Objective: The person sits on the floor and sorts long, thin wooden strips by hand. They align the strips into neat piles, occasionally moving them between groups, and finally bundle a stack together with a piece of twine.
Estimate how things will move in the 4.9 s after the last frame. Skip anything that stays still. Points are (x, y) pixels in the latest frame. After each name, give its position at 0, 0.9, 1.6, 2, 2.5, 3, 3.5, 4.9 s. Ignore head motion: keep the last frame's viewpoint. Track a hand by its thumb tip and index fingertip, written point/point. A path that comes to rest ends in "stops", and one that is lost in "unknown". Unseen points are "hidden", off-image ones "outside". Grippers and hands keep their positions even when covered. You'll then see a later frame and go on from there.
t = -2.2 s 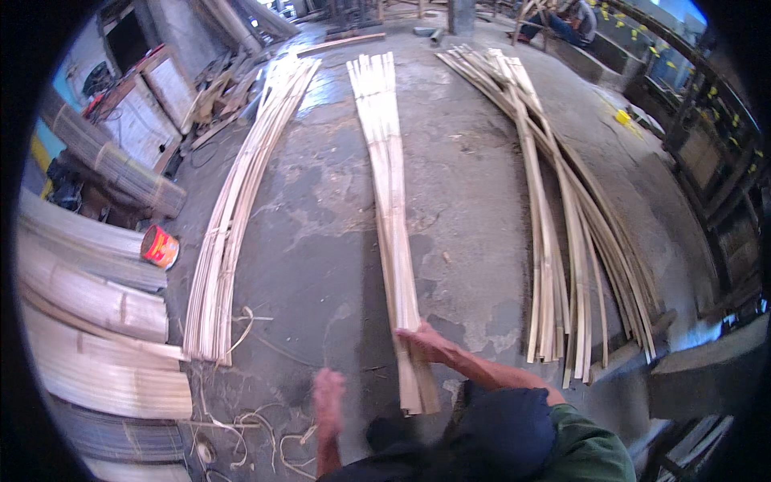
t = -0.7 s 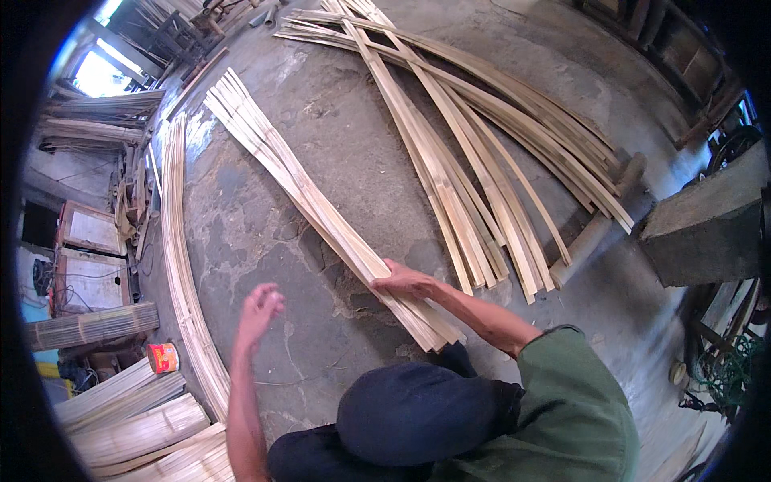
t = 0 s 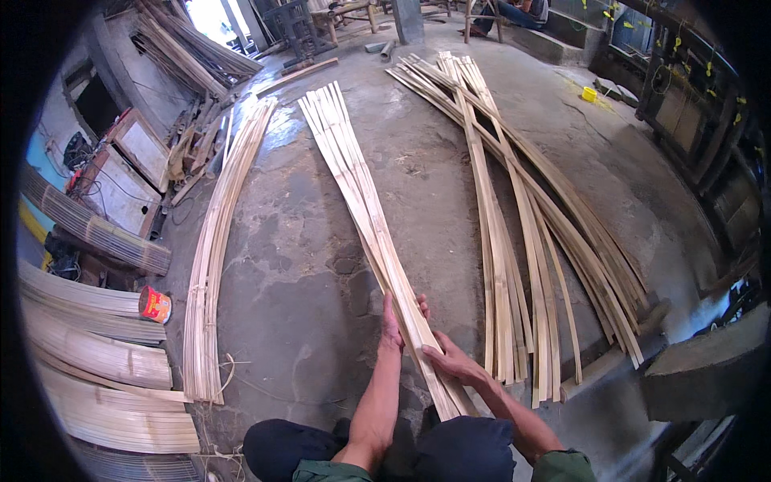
bundle of long pale bamboo strips: (371, 229) (385, 217) (399, 216) (406, 223) (401, 223) (407, 226) (404, 226) (418, 245)
left hand: (391, 290)/(415, 289) (429, 294)/(457, 288) (431, 284)/(436, 292) (430, 296)/(453, 301) (451, 304)/(446, 310) (445, 306)/(449, 307) (436, 311)/(440, 311) (428, 316)/(442, 320)
right hand: (424, 353)/(436, 334) (500, 395)/(502, 355) (472, 407)/(469, 391) (470, 418)/(466, 410) (480, 408)/(478, 404) (462, 410)/(467, 403) (457, 400)/(459, 393) (446, 372)/(454, 367)

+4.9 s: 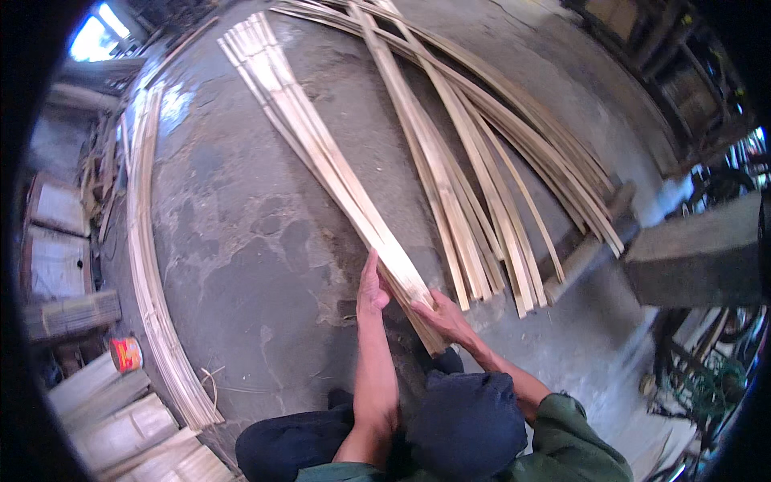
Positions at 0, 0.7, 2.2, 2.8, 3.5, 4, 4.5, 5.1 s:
bundle of long pale bamboo strips: (334, 175) (330, 177) (302, 157) (297, 150) (326, 165) (298, 174) (292, 181) (282, 197)
left hand: (371, 249)/(388, 247) (389, 258)/(400, 258) (394, 257)/(404, 257) (396, 243)/(402, 247) (401, 248)/(385, 250) (412, 266)/(391, 259) (392, 270)/(383, 272) (360, 279)/(370, 281)
right hand: (412, 305)/(419, 295) (464, 266)/(472, 272) (449, 304)/(454, 286) (417, 314)/(428, 289) (438, 318)/(446, 297) (440, 318)/(445, 304) (448, 310)/(451, 291) (424, 300)/(420, 300)

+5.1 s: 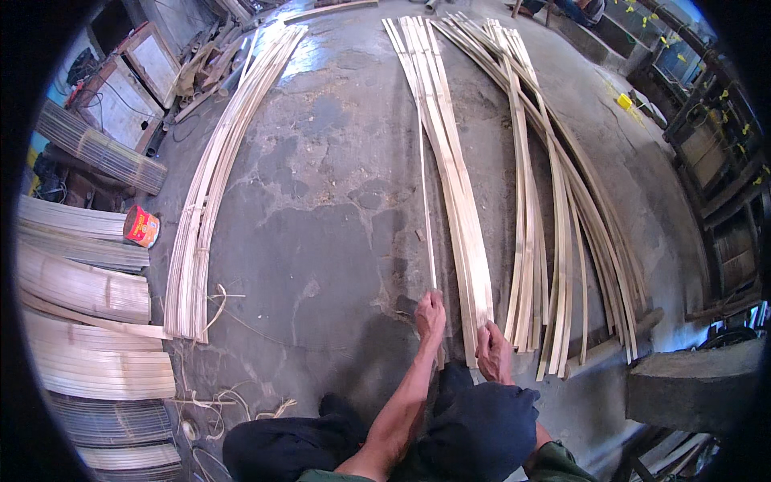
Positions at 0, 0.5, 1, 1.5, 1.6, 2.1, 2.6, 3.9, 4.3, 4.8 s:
single long pale bamboo strip: (424, 193) (397, 184) (391, 186) (395, 189) (383, 189) (380, 195) (379, 194) stops
single long pale bamboo strip: hidden (427, 182) (402, 186) (404, 189) (392, 189) (389, 195) (388, 194) stops
left hand: (438, 288)/(439, 296) (411, 283)/(414, 292) (409, 290)/(407, 291) (405, 292)/(402, 289) (399, 289)/(397, 285) (394, 297)/(383, 289) (405, 302)/(386, 290) (407, 304)/(399, 290) stops
right hand: (487, 328)/(481, 329) (447, 314)/(450, 302) (425, 323)/(431, 306) (419, 323)/(425, 303) (415, 319)/(421, 298) (404, 331)/(413, 305) (455, 321)/(469, 295) (414, 304)/(421, 288) (427, 311)/(438, 293) (415, 312)/(420, 291)

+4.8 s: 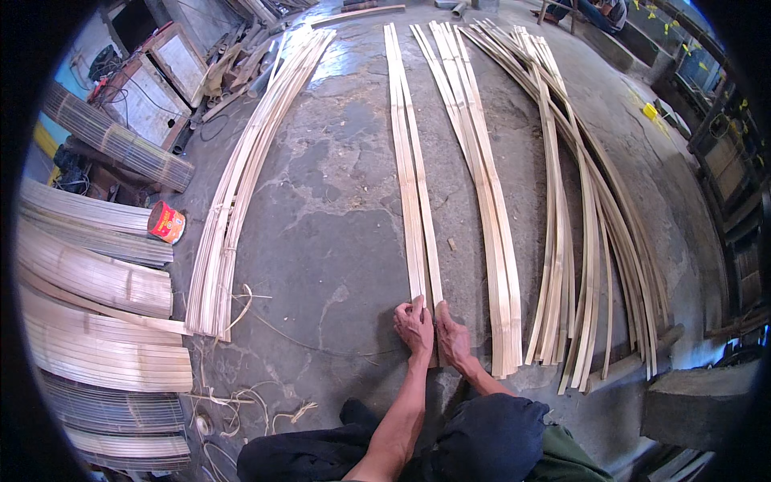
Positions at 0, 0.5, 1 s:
left hand: (426, 309)/(421, 297) (429, 308)/(415, 295) (428, 278)/(418, 256)
right hand: (438, 320)/(444, 300) (445, 318)/(452, 301) (418, 345)/(423, 321)

